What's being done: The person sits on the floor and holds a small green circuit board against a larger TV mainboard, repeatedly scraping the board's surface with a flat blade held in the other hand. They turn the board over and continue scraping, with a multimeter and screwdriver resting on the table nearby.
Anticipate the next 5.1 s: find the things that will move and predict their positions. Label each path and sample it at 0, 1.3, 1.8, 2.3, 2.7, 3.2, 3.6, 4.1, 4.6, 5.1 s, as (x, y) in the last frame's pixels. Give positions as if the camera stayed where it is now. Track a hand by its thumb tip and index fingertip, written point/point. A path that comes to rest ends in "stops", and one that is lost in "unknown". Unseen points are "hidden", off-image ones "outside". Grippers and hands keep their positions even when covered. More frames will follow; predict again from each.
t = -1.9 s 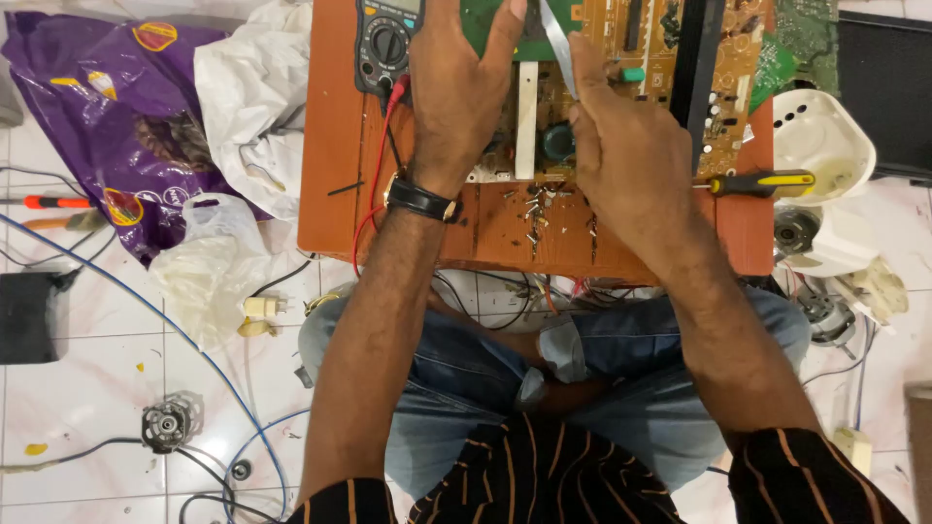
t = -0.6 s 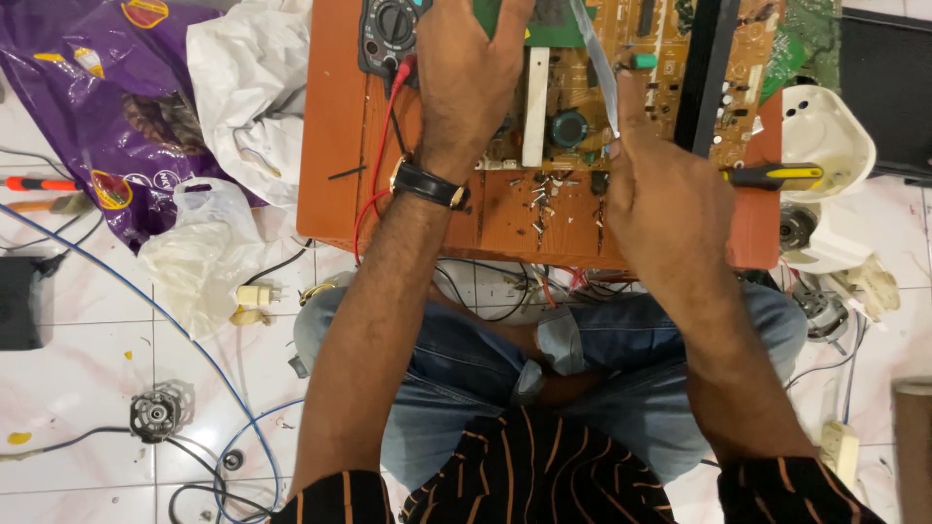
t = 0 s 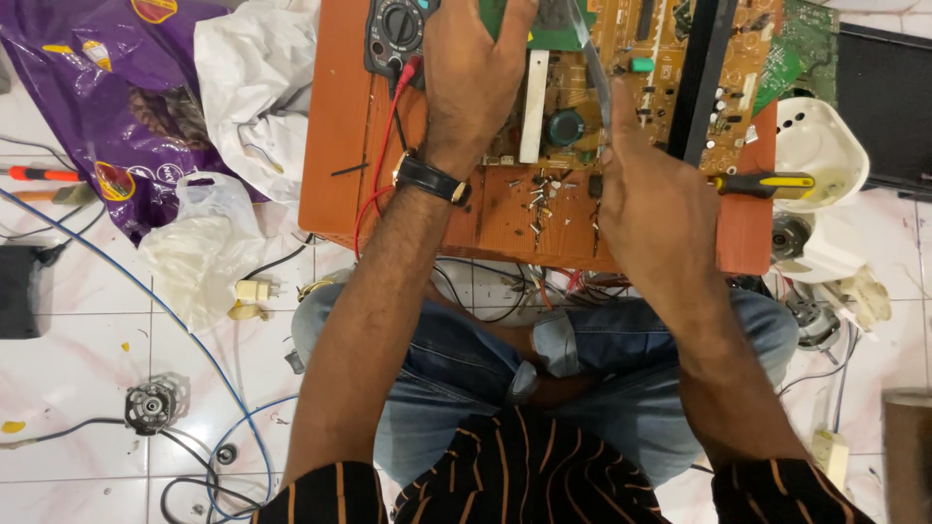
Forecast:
small green circuit board: (542, 17) outside outside (538, 1) (533, 3) stops
knife with purple handle: (603, 95) (591, 71) (598, 78) (576, 56) (588, 104) (568, 75) (558, 85) (553, 75) (535, 69) (533, 77)
right hand: (605, 155)/(625, 75) (594, 132)/(609, 52) (605, 137)/(612, 54) (583, 120)/(593, 39) (593, 165)/(602, 88) (575, 134)/(588, 55) (562, 145)/(573, 66) (567, 146)/(569, 59) (556, 153)/(548, 64) (556, 168)/(546, 80)

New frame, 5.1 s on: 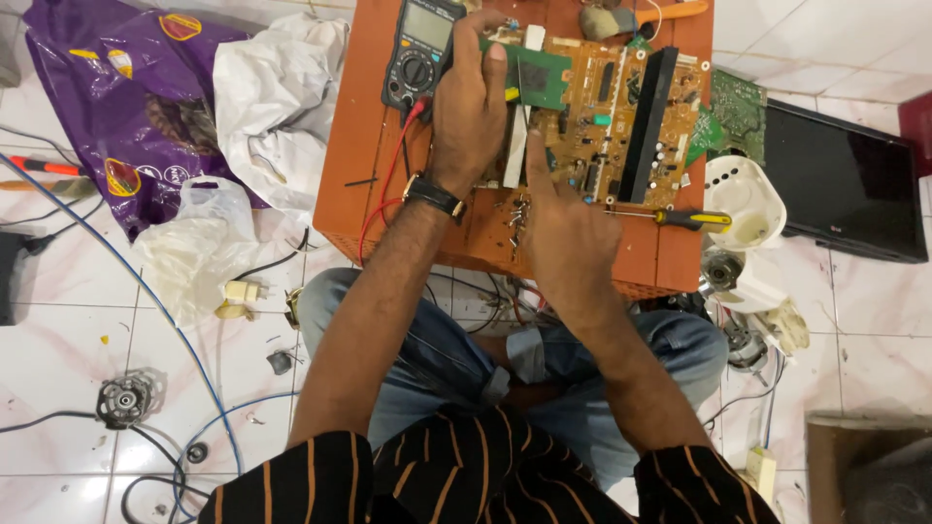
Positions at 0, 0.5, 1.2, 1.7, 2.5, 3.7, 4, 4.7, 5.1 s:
knife with purple handle: (527, 128) (526, 114) (530, 113) (528, 120) (526, 106) (546, 90) (550, 108) (546, 125) (538, 119)
right hand: (540, 200)/(537, 131) (540, 187)/(544, 114) (542, 185)/(545, 118) (538, 198)/(542, 127) (521, 167)/(538, 105) (539, 145)/(555, 90) (544, 168)/(559, 108) (541, 188)/(559, 132) (529, 181)/(550, 125)

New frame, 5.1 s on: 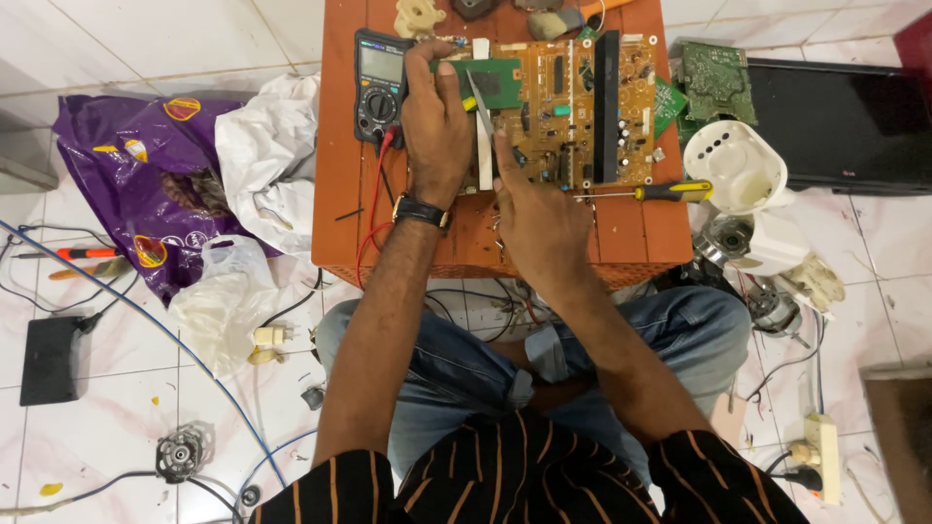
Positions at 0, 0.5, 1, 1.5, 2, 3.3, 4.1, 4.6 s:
right hand: (496, 188)/(503, 132) (484, 183)/(493, 129) (480, 175)/(496, 121) (483, 168)/(495, 113) (489, 169)/(497, 113) (490, 196)/(500, 145) (485, 185)/(502, 134) (489, 174)/(498, 119)

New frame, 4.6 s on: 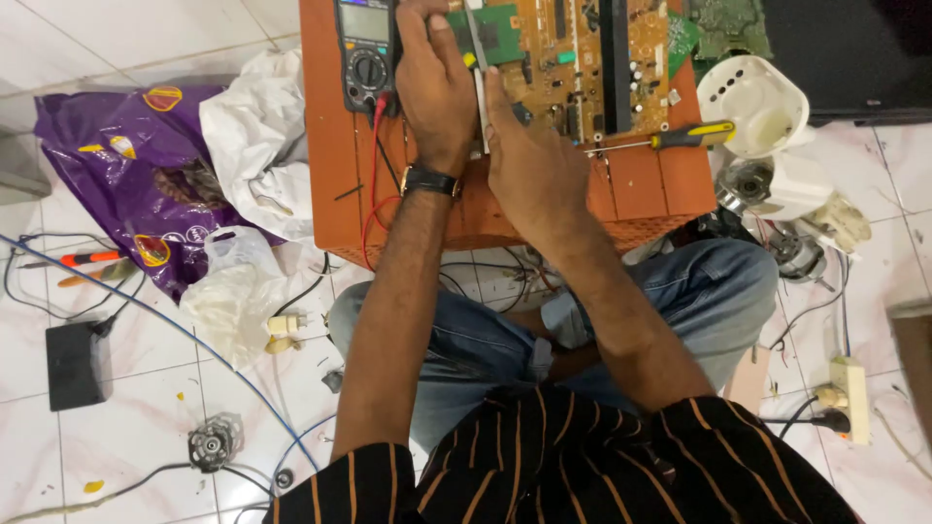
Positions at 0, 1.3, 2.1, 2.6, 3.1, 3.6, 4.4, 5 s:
knife with purple handle: (484, 65) (491, 97) (490, 100) (487, 83) (484, 88) (486, 76) (493, 80) (494, 75)
left hand: (436, 18)/(440, 3) (432, 21)/(438, 8) (432, 19)/(436, 4) (430, 21)/(435, 8) (428, 17)/(432, 5) (431, 17)/(435, 0) (423, 11)/outside (424, 7)/outside
right hand: (492, 134)/(497, 69) (502, 166)/(510, 103) (501, 161)/(503, 103) (496, 148)/(500, 85) (494, 154)/(500, 90) (494, 139)/(501, 78) (499, 133)/(496, 73) (503, 136)/(505, 79)

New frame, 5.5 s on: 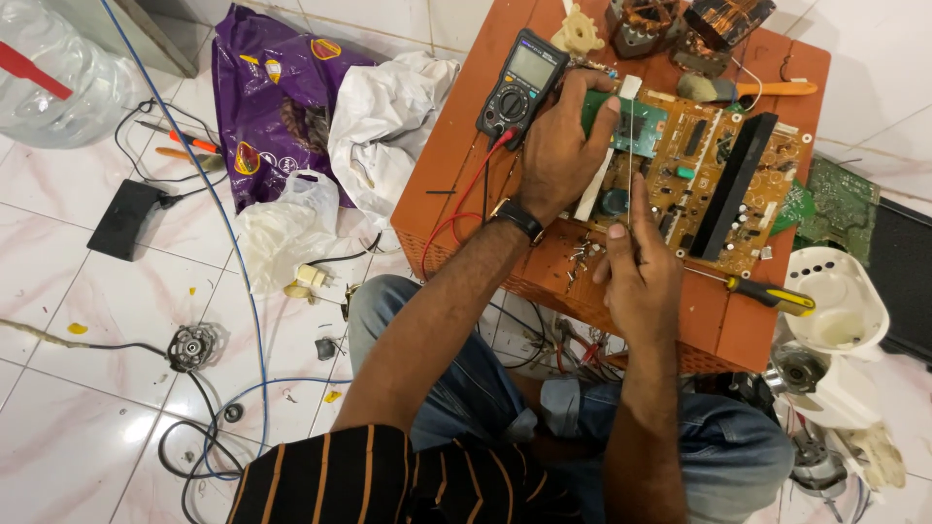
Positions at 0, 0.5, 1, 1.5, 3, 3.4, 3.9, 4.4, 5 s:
knife with purple handle: (631, 173) (630, 174) (629, 175) (631, 175) (631, 173) (634, 171) (636, 172) (646, 177) (657, 184)
left hand: (614, 100)/(605, 85) (622, 109)/(604, 83) (628, 113)/(603, 83) (624, 108)/(601, 80) (622, 106)/(604, 80) (628, 105)/(608, 76) (635, 111)/(612, 76) (630, 107)/(615, 77) (624, 109)/(617, 82)
right hand: (613, 225)/(637, 180) (610, 225)/(637, 181) (611, 225)/(638, 181) (613, 224)/(637, 181) (614, 223)/(640, 179) (617, 221)/(642, 175) (619, 220)/(645, 175) (623, 225)/(661, 177) (634, 230)/(669, 184)

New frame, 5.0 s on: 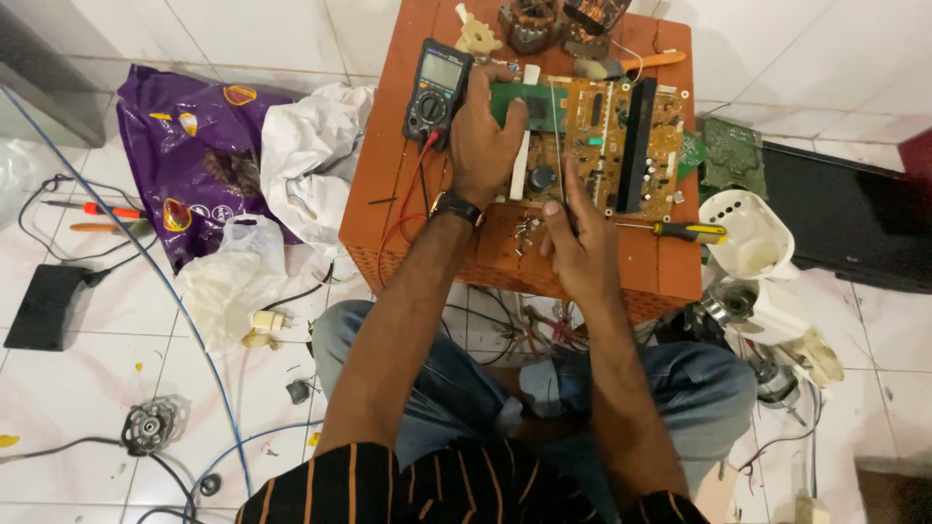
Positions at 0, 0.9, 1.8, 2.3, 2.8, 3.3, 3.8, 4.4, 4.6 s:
small green circuit board: (527, 106) (534, 105) stops
knife with purple handle: (559, 157) (559, 150) (571, 147) (583, 143) stops
left hand: (518, 97)/(507, 75) (533, 97)/(513, 72) (523, 83)/(520, 64) (522, 91)/(514, 57) (515, 103)/(512, 70) stops
right hand: (549, 201)/(570, 156) (544, 209)/(578, 152) (561, 202)/(585, 152) (575, 196)/(589, 150) (573, 200)/(587, 152) (573, 202)/(584, 155) stops

